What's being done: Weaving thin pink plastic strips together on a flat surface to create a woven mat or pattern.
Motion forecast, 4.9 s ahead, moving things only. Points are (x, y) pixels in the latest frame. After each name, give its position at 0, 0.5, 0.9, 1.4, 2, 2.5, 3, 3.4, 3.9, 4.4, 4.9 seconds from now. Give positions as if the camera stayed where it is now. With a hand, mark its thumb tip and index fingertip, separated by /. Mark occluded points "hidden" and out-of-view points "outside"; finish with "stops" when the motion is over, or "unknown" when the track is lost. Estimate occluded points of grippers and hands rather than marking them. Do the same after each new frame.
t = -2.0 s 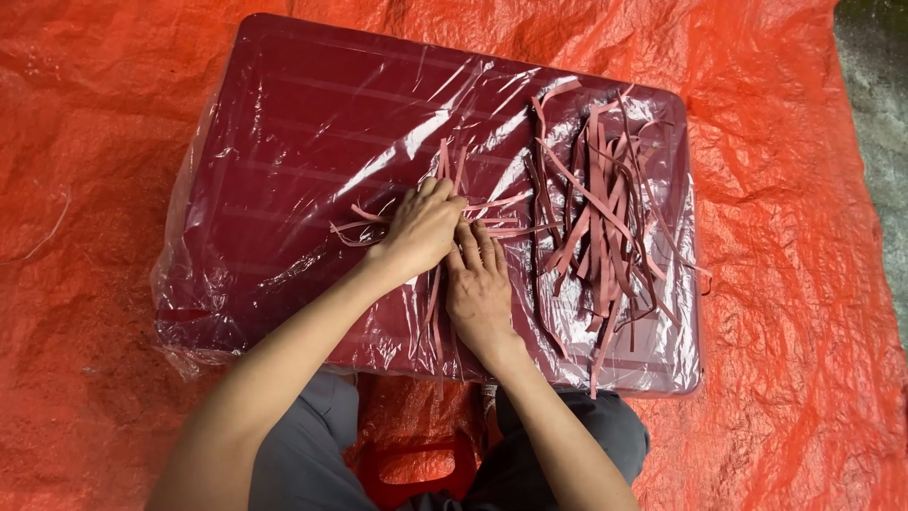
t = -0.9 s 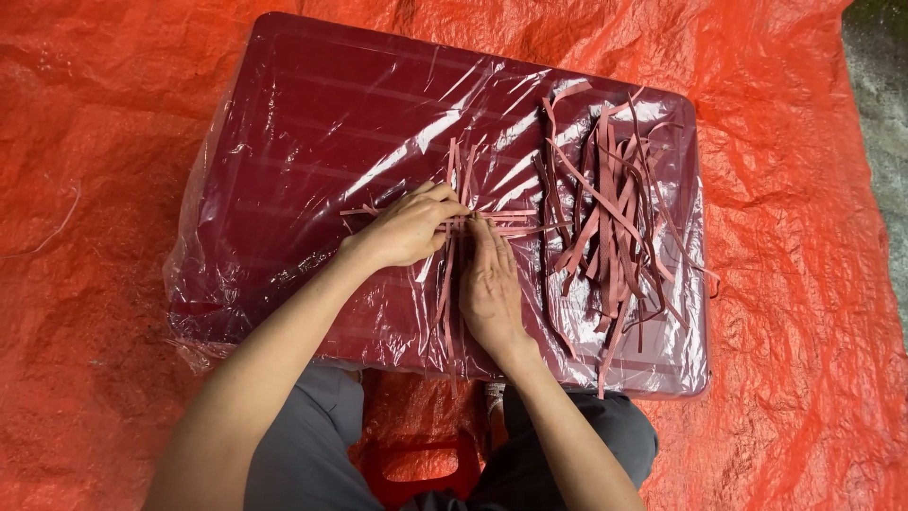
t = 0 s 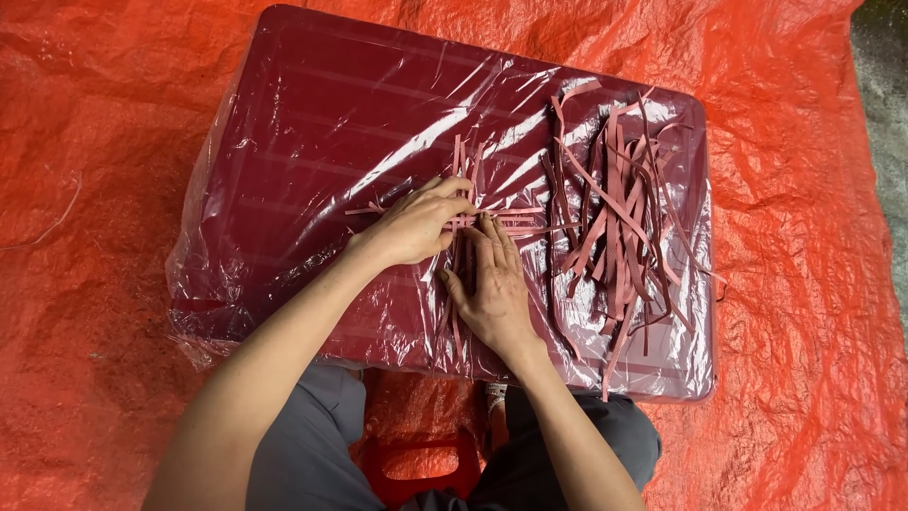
left hand: (443, 240)/(469, 220) (444, 226)/(471, 198) (440, 238)/(454, 212) (446, 239)/(455, 217) (441, 236)/(459, 215) stops
right hand: (439, 272)/(464, 232) (440, 269)/(470, 225) (460, 259)/(473, 227) (461, 265)/(473, 231) (454, 267)/(473, 230) (459, 270)/(472, 231) (460, 278)/(473, 232) (461, 277)/(475, 227) (460, 266)/(471, 227) stops

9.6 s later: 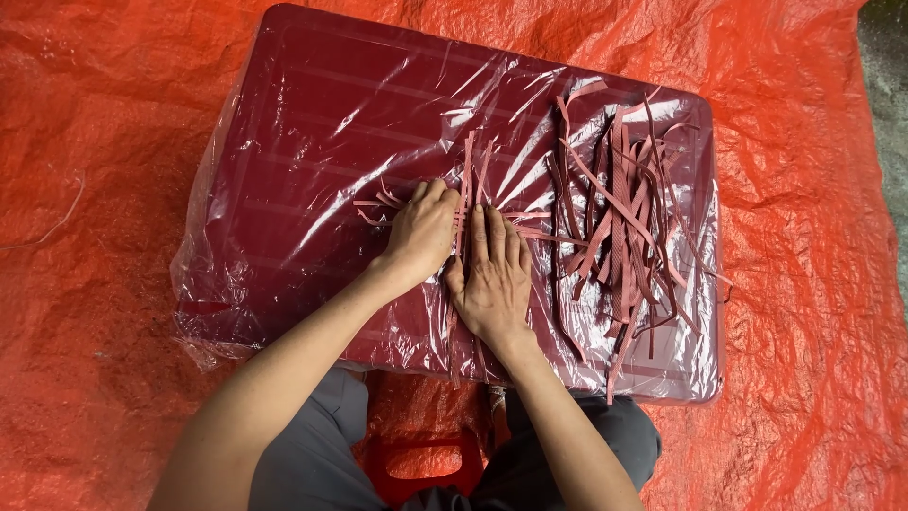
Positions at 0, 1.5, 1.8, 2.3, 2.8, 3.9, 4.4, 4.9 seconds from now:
right hand: (456, 266)/(479, 209) (458, 266)/(479, 216) (460, 262)/(475, 215) (460, 264)/(479, 216) (457, 267)/(477, 217) (458, 258)/(486, 213) (499, 266)/(490, 219) (493, 255)/(489, 216)

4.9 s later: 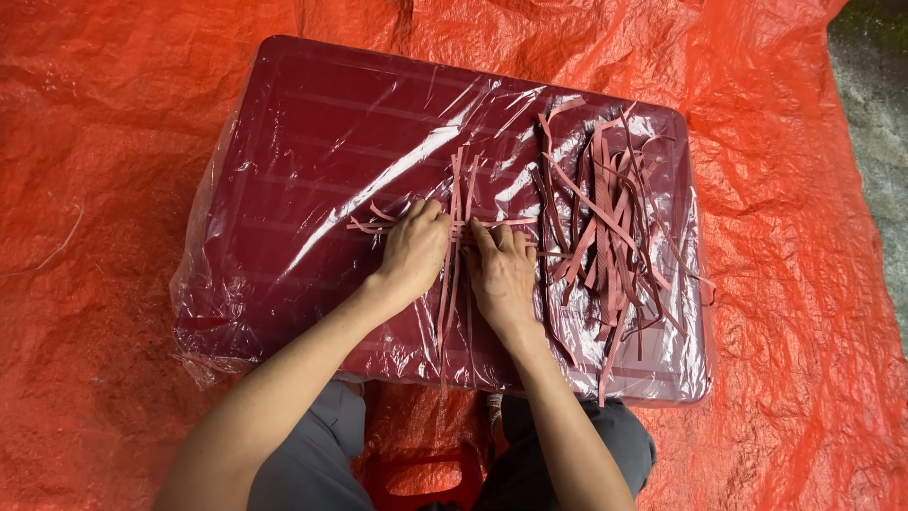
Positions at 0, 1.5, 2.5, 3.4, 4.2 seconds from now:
right hand: (480, 265)/(475, 228) (485, 268)/(472, 227) (464, 250)/(468, 215) (463, 260)/(465, 225) (477, 261)/(474, 248)

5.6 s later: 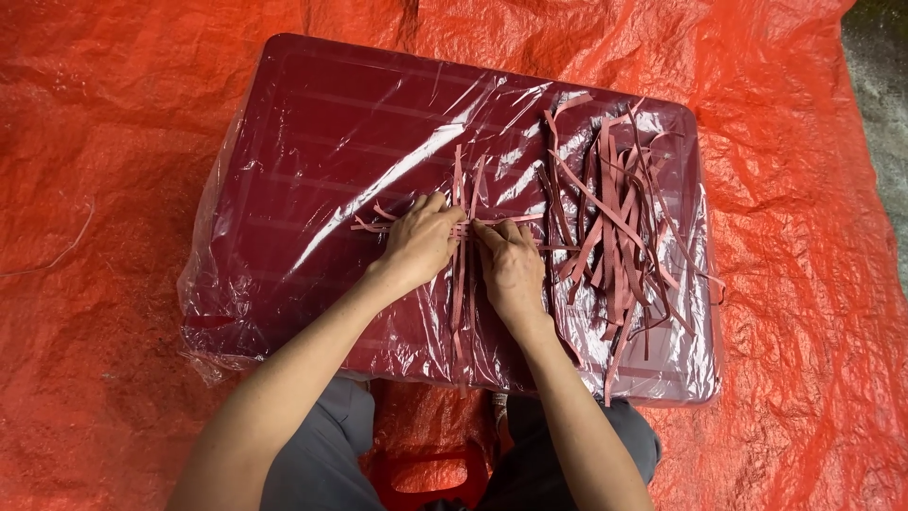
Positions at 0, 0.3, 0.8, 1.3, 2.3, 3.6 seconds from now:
right hand: (486, 250)/(478, 233) (486, 250)/(478, 236) (490, 255)/(486, 240) (496, 263)/(487, 239) (501, 258)/(485, 229) (504, 260)/(474, 224)

